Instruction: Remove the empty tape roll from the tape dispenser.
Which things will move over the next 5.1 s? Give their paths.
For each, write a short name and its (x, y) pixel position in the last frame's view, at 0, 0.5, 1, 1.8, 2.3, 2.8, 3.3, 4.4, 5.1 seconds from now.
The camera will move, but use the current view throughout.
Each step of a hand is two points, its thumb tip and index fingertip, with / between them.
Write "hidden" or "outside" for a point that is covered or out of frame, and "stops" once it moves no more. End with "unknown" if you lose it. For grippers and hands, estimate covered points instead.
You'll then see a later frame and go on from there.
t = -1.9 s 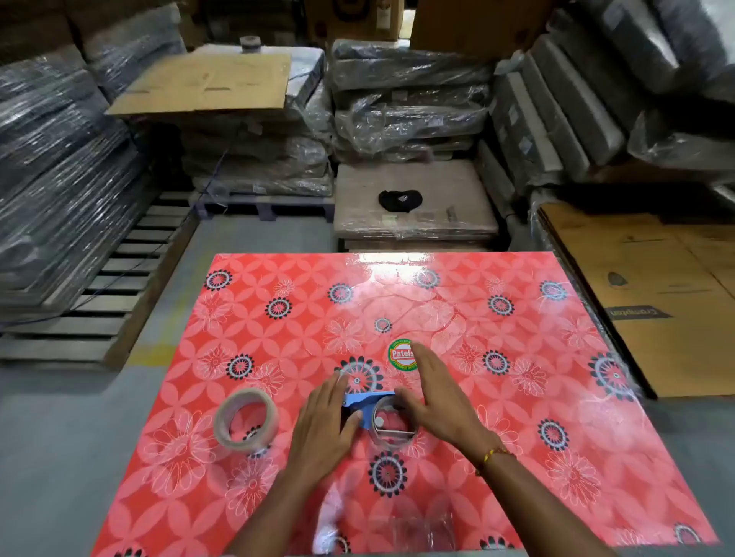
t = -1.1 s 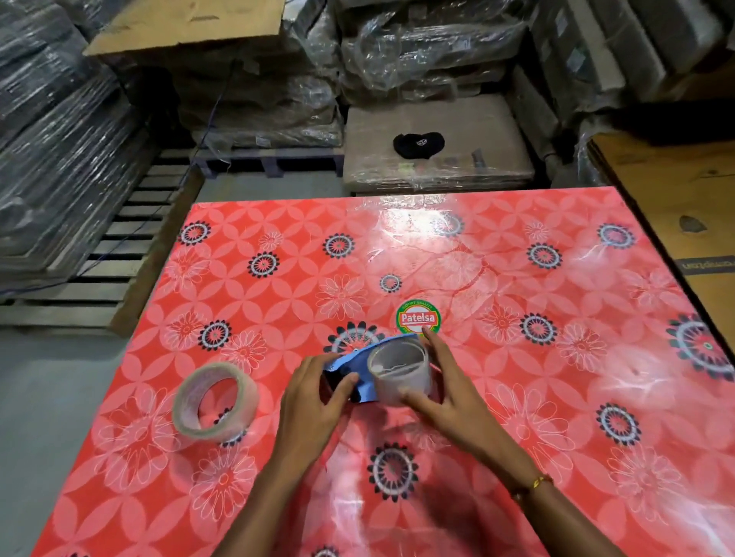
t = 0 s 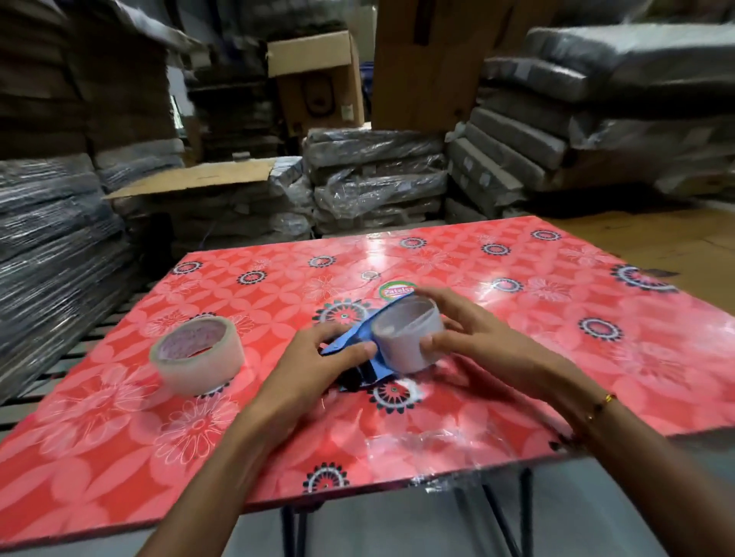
blue tape dispenser: (365, 345) (367, 343) (369, 351) (356, 334) (337, 322) stops
empty cardboard tape core: (408, 333) (412, 343) (418, 347) (446, 320) (427, 330) (408, 342) (402, 334) (387, 333) (383, 339)
left hand: (375, 348)/(368, 349) (379, 361)/(368, 339) (374, 369)/(361, 335) (349, 343)/(332, 327) (387, 338)/(382, 319) (418, 387)/(398, 314) (417, 379)/(373, 314) (386, 348)/(369, 311) (400, 382)/(340, 298)
right hand: (425, 348)/(410, 293) (396, 381)/(415, 291) (407, 369)/(425, 309) (480, 290)/(434, 317) (443, 310)/(421, 318) (408, 383)/(417, 295) (403, 382)/(409, 302) (408, 370)/(428, 292) (392, 399)/(406, 305)

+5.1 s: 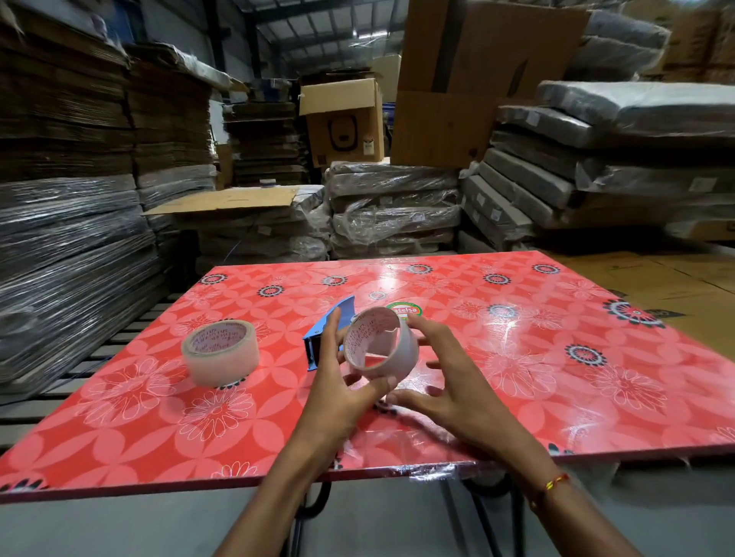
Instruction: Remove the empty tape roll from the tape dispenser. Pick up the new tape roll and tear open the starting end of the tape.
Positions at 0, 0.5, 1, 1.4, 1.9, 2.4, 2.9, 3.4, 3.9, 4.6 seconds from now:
empty cardboard tape core: (381, 345) (404, 359) (514, 352) (566, 355) stops
full clear tape roll: (220, 351) (220, 351) (220, 351) (220, 351) (220, 351) (220, 351) (223, 350) (275, 353) (373, 368) (384, 337)
left hand: (394, 385)/(347, 307) (399, 399)/(369, 310) (389, 378)/(392, 358) (387, 377)/(395, 367) (372, 372)/(380, 366) (243, 369)/(227, 340) (256, 356)/(166, 321) (303, 390)/(241, 316) (389, 424)/(350, 319) (358, 365)/(351, 335)
right hand: (385, 397)/(404, 317) (393, 395)/(417, 306) (499, 366)/(527, 322) (550, 364)/(592, 325) (454, 370)/(463, 337) (361, 400)/(358, 392) (363, 402)/(359, 395) (367, 388)/(362, 377) (404, 346)/(379, 347) (427, 338)/(409, 316)

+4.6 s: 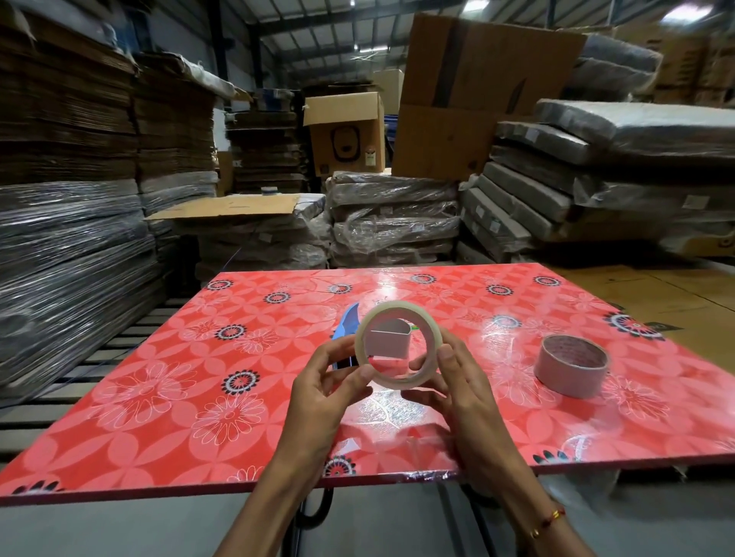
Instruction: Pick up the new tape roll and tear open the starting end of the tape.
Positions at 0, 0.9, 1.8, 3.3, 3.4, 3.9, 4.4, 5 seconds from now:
full clear tape roll: (397, 345) (382, 351) (358, 359) (386, 378) (386, 380) (374, 381) (378, 381) (369, 377)
left hand: (374, 371)/(367, 341) (385, 389)/(356, 342) (345, 374)/(334, 344) (392, 404)/(373, 347) (395, 405)/(370, 351) (391, 408)/(365, 347) (374, 395)/(366, 349) (386, 392)/(354, 340)
right hand: (440, 346)/(422, 324) (381, 390)/(397, 345) (385, 395)/(395, 389) (416, 367)/(399, 341) (415, 367)/(399, 344) (409, 380)/(415, 370) (402, 390)/(403, 357) (399, 387)/(398, 370)

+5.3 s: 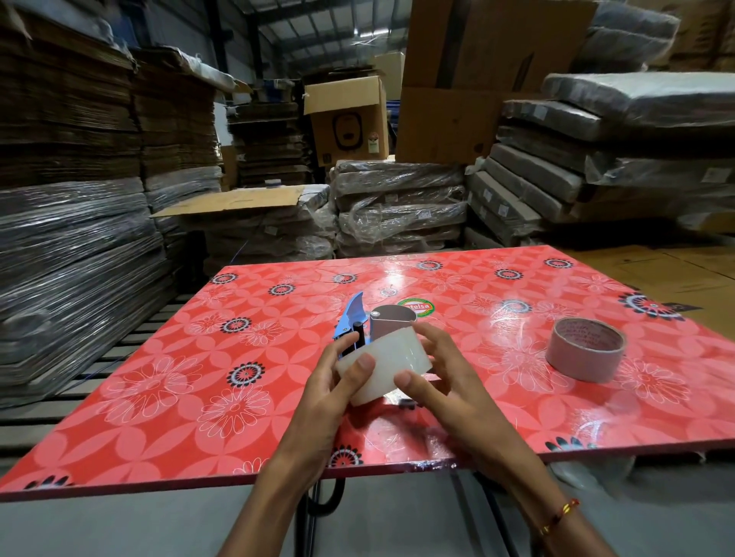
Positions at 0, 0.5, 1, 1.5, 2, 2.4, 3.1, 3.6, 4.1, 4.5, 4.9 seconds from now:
full clear tape roll: (384, 365) (389, 375) (401, 369) (399, 373) (401, 370) (408, 366) (409, 363) (438, 347) (433, 345) (412, 350) (407, 364)
left hand: (374, 361)/(370, 336) (366, 386)/(387, 358) (365, 382)/(387, 349) (367, 395)/(402, 369) (368, 384)/(391, 350) (371, 385)/(396, 352) (372, 387)/(389, 352) (405, 355)/(428, 319) (430, 340)/(421, 312) (392, 321)/(407, 329) (394, 346)/(401, 334)
right hand: (397, 377)/(403, 326) (374, 409)/(396, 338) (406, 382)/(416, 323) (416, 389)/(408, 333) (422, 345)/(421, 329) (416, 369)/(419, 332) (438, 334)/(412, 332) (478, 310)/(414, 324) (461, 326)/(416, 323) (435, 329)/(408, 331) (425, 346)/(415, 336)

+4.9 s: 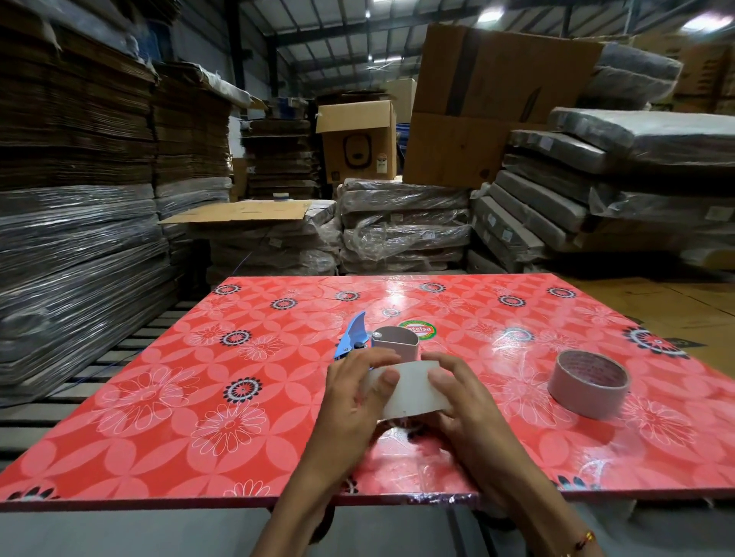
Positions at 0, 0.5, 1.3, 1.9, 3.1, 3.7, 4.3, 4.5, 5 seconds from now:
left hand: (396, 371)/(404, 358) (399, 379)/(398, 394) (388, 383)/(399, 363) (376, 388)/(400, 370) (374, 404)/(402, 373) (391, 402)/(405, 370) (388, 406)/(405, 367) (385, 405)/(406, 368) (387, 412)/(406, 365)
right hand: (428, 372)/(418, 361) (386, 413)/(410, 338) (397, 411)/(415, 349) (389, 428)/(409, 369) (386, 423)/(405, 372) (390, 421)/(407, 370) (390, 425)/(409, 371) (393, 421)/(410, 368) (410, 404)/(410, 368)

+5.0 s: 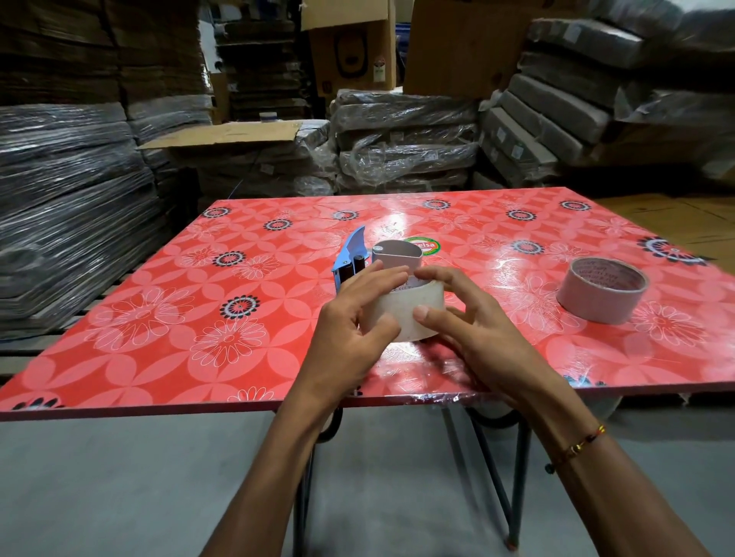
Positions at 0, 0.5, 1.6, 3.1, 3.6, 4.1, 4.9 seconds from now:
full clear tape roll: (405, 309) (405, 305) (402, 306) (406, 290) (403, 292) (404, 295) (399, 298)
left hand: (390, 318)/(410, 272) (389, 325)/(412, 270) (380, 315)/(405, 268) (390, 275)/(386, 288) (373, 270)/(375, 289) (367, 276)/(373, 288) (344, 282)/(354, 290)
right hand: (414, 311)/(414, 275) (414, 307)/(415, 274) (410, 304)/(416, 273) (416, 290)/(419, 282) (409, 293)/(417, 282) (406, 297)/(417, 282) (407, 300)/(414, 283)

